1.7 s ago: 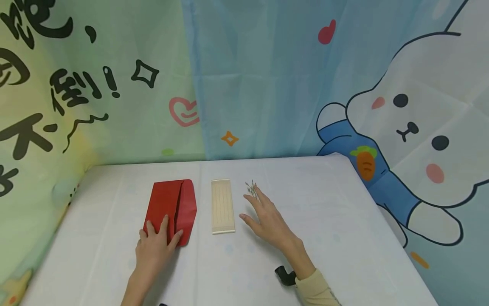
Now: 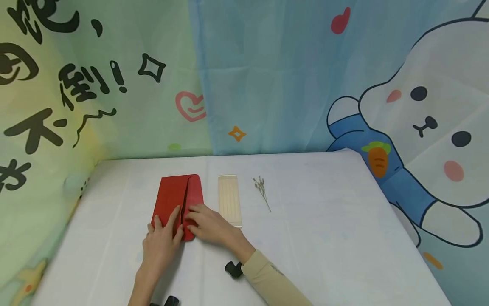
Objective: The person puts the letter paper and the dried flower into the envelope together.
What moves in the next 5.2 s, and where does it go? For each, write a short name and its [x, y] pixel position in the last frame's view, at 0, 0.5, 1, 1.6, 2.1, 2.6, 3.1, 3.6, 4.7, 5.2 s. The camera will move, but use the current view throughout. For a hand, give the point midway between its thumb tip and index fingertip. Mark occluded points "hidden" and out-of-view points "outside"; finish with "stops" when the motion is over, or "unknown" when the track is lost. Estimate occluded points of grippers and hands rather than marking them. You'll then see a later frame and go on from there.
folded cream letter paper: [229, 201] [229, 201] [229, 201] [229, 201] [229, 201] [229, 201] [229, 201] [229, 201] [216, 203] [204, 204]
left hand: [192, 215] [195, 218] [198, 225] stops
right hand: [201, 219] [201, 221] [201, 220] [202, 218] [226, 202] [240, 203] [241, 206] [245, 198] [234, 202] [222, 202]

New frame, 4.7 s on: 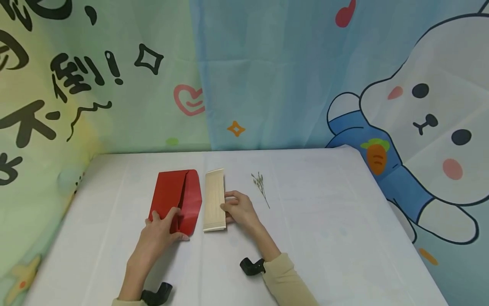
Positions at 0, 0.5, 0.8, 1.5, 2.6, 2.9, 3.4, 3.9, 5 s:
folded cream letter paper: [215, 200] [202, 200] [199, 198] [191, 200] [187, 201] stops
right hand: [233, 198] [221, 198] [218, 196] [210, 199] [202, 202] [203, 203] [201, 201] [200, 202] [195, 203]

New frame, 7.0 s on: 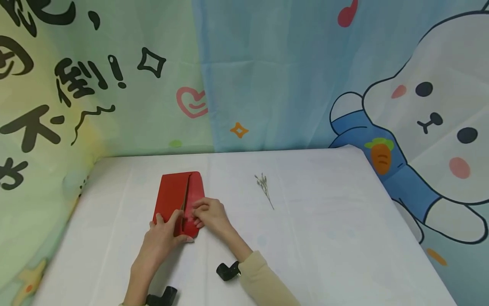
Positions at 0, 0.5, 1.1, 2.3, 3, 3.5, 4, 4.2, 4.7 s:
dried flower sprig: [264, 188] [264, 188] [264, 188] [264, 188] [264, 187] [263, 186] [260, 188] [261, 188] [252, 189]
right hand: [205, 207] [222, 202] [235, 200] [268, 191] [277, 189] [277, 192] [275, 193] [274, 193] [264, 194]

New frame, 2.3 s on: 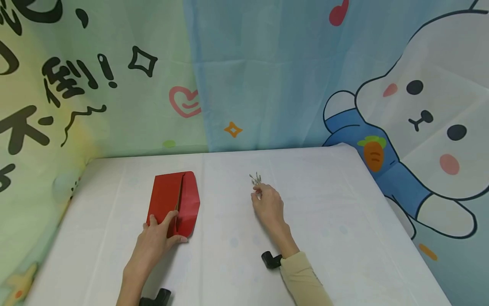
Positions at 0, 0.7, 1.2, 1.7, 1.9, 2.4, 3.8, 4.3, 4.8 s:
dried flower sprig: [258, 184] [259, 186] [257, 186] [254, 187] [255, 187] [246, 189] [215, 193] [205, 193] [193, 195]
right hand: [262, 190] [272, 188] [272, 191] [270, 192] [269, 192] [259, 193] [228, 199] [218, 199] [207, 202]

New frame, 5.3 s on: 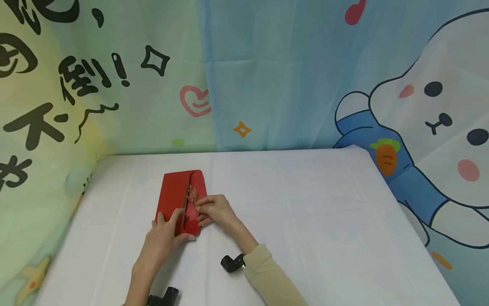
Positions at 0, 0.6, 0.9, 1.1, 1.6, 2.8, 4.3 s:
right hand: [207, 205] [204, 206] [201, 206] [199, 206] [198, 205] [199, 198] [200, 203]

